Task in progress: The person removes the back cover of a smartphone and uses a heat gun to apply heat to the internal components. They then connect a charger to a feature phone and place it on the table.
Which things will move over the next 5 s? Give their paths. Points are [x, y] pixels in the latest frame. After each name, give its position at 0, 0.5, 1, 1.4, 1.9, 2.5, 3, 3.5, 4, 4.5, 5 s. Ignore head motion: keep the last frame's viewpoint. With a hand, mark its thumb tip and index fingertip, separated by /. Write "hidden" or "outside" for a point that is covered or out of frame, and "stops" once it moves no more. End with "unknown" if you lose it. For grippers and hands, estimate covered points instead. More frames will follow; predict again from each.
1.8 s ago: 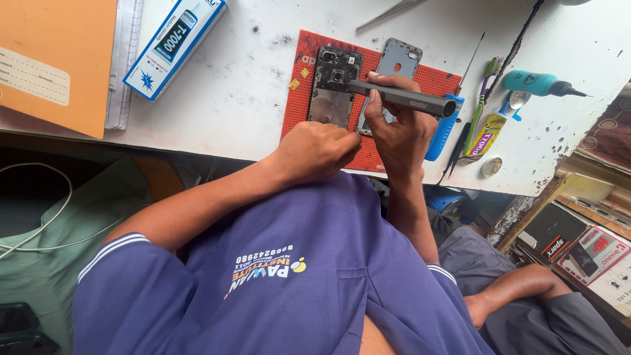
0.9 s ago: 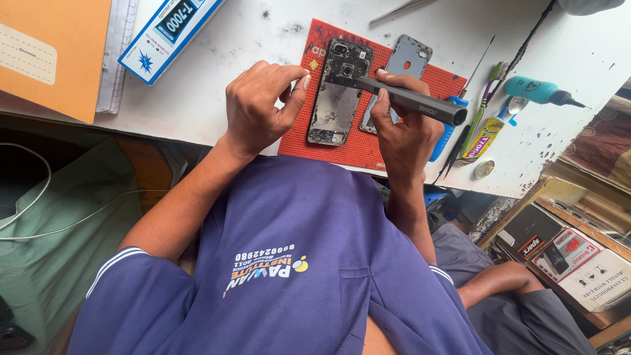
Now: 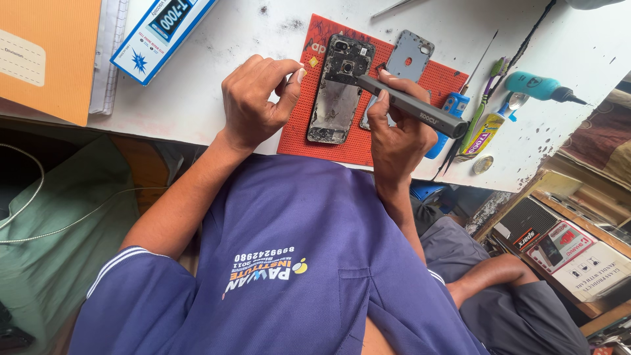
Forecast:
grey electric screwdriver: [410, 105] [412, 107] [411, 105] [408, 101] [400, 101] [402, 101] [403, 99] [403, 101] [449, 129] [435, 116] [395, 96]
left hand: [299, 70]/[298, 74] [298, 71]/[298, 74] [299, 69]/[296, 74] [300, 68]/[297, 73] [298, 68]/[297, 73] [298, 69]/[297, 73] [320, 83]/[316, 71] [334, 83]/[332, 72] [370, 89]/[367, 80] [316, 51]/[316, 47] [290, 53]/[292, 48]
right hand: [381, 91]/[391, 77] [383, 94]/[393, 80] [381, 95]/[391, 81] [379, 91]/[389, 77] [368, 91]/[377, 75] [372, 91]/[380, 75] [373, 89]/[381, 76] [374, 90]/[384, 75] [421, 114]/[434, 99] [404, 105]/[420, 89] [363, 87]/[373, 70]

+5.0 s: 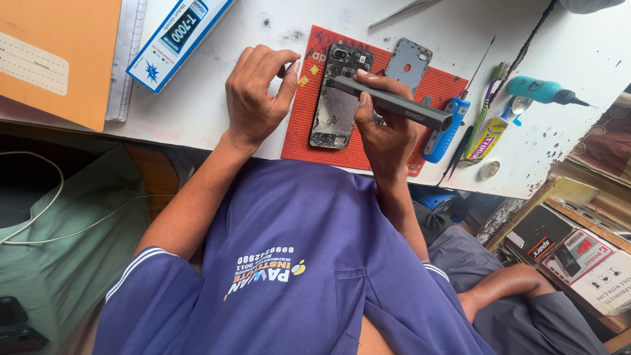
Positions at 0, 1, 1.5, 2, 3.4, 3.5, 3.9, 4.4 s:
grey electric screwdriver: [391, 102] [399, 105] [439, 120] [494, 146] [420, 71] [421, 70] stops
left hand: [292, 65]/[293, 60] [324, 82]/[321, 79] [330, 66]/[327, 69] [399, 102]/[398, 95] [324, 53]/[329, 43] [323, 53]/[327, 45] [323, 54]/[326, 49] [321, 54]/[324, 49]
right hand: [361, 94]/[370, 78] [367, 98]/[378, 81] [413, 106]/[424, 93] [472, 128]/[484, 119] [389, 66]/[398, 50] stops

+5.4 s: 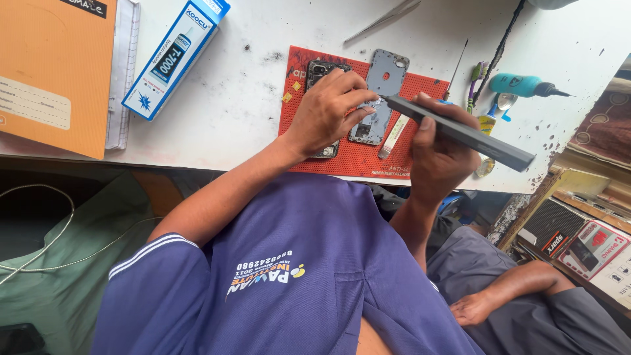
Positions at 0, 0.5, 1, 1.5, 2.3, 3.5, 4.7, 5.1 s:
grey electric screwdriver: [456, 131] [385, 84] [368, 77] [364, 80] [363, 87] [356, 87] [488, 148] [420, 103]
left hand: [369, 109]/[365, 100] [284, 69]/[286, 65] [278, 68]/[279, 65] [277, 70]/[278, 68] [304, 87]/[297, 68] [304, 87]/[296, 69] [379, 116]/[384, 101] [300, 73]/[305, 62]
right hand: [427, 117]/[441, 103] [356, 79]/[363, 63] [339, 75]/[345, 60] [336, 76]/[341, 60] [335, 84]/[341, 68] [327, 84]/[331, 70] [462, 130]/[477, 119] [392, 95]/[405, 78]

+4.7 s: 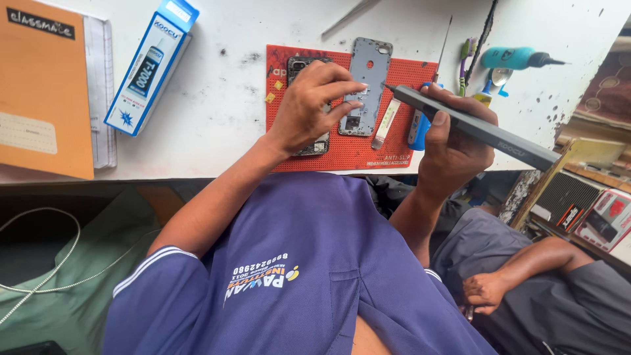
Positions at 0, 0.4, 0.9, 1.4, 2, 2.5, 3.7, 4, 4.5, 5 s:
grey electric screwdriver: [471, 125] [396, 86] [363, 69] [359, 68] [364, 69] [416, 98] [361, 170] [359, 174] [396, 177] [429, 151]
left hand: [359, 105]/[361, 88] [271, 71]/[274, 60] [278, 70]/[279, 62] [278, 71]/[279, 63] [282, 69]/[282, 61] [301, 55]/[295, 55] [234, 116]/[235, 113] [216, 140]/[217, 136] [330, 167]/[331, 158] [325, 126]/[324, 116]
right hand: [442, 110]/[457, 96] [367, 81]/[377, 62] [334, 67]/[340, 51] [330, 67]/[337, 50] [334, 67]/[339, 48] [389, 89]/[398, 74] [336, 171]/[343, 156] [334, 174]/[340, 162] [371, 175]/[379, 162] [407, 154]/[435, 135]

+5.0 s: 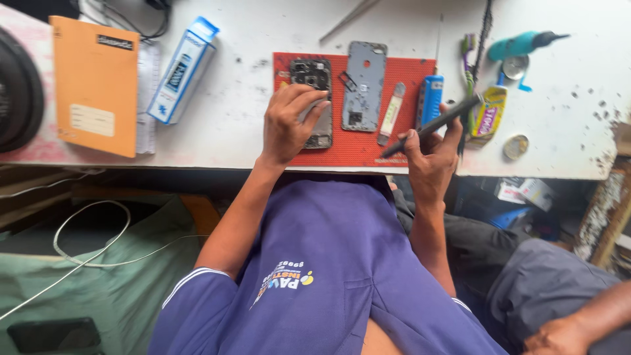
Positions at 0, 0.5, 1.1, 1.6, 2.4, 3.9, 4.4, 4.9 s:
grey electric screwdriver: [434, 125] [393, 85] [383, 65] [373, 80] stops
blue feature phone: hidden outside outside outside [15, 86] [105, 147] [112, 145] [89, 152]
black charger with cable: hidden outside outside outside [315, 104] [261, 198] [255, 210] [250, 205]
left hand: [325, 103]/[323, 92] outside outside outside outside outside/[14, 126] [6, 143]/[29, 124] [4, 147]/[34, 119]
right hand: [410, 129]/[438, 108] [387, 101]/[408, 78] [372, 90]/[380, 76] [296, 82]/[295, 57] [314, 110]/[309, 81] [226, 216]/[229, 204] [229, 211]/[234, 215] [224, 205]/[229, 208]

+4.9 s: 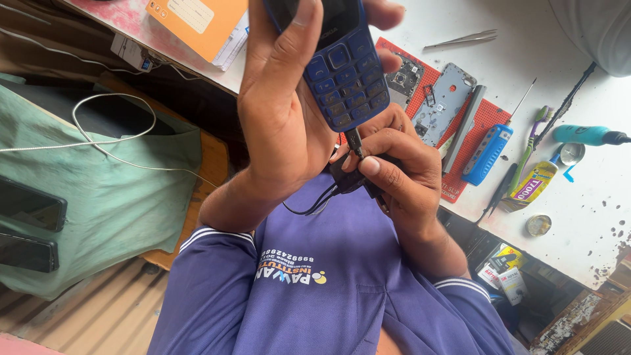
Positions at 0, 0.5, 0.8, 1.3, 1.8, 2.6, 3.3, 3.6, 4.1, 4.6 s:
blue feature phone: [333, 51] [188, 30] [167, 2] outside [206, 9] stops
black charger with cable: [355, 176] [390, 140] [401, 130] [399, 124] [366, 108] [307, 105] [370, 74] [371, 71] [386, 42] outside
left hand: [297, 5]/outside [170, 6]/outside outside outside [206, 41]/[207, 30] [269, 103]/[273, 96] [223, 48]/[209, 43] [222, 56]/[215, 52] [216, 60]/[208, 57] outside
right hand: [366, 161]/[352, 168] [422, 112]/[399, 112] [437, 106]/[414, 105] [415, 138]/[412, 100] [350, 127]/[393, 82] [300, 128]/[320, 78] [366, 80]/[393, 42] [366, 74]/[392, 42] [382, 41]/[408, 9] outside

